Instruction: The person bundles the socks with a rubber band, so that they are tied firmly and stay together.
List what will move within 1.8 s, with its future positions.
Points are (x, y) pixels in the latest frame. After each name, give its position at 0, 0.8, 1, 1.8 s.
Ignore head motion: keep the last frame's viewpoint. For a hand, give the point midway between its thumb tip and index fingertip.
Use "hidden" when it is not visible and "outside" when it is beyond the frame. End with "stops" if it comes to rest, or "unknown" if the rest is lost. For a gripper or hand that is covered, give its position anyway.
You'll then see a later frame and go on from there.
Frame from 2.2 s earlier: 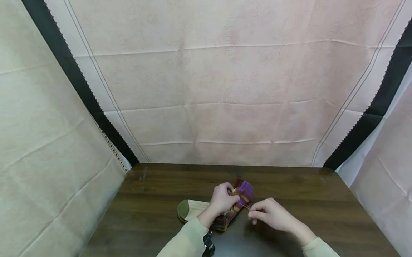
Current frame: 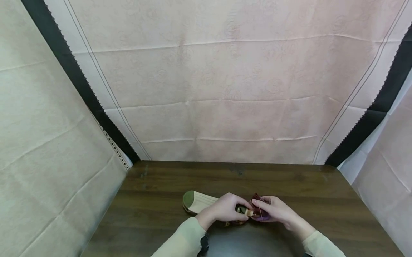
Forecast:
left hand: (249, 214) (240, 221) stops
right hand: (253, 203) (248, 211) (247, 210) (251, 210)

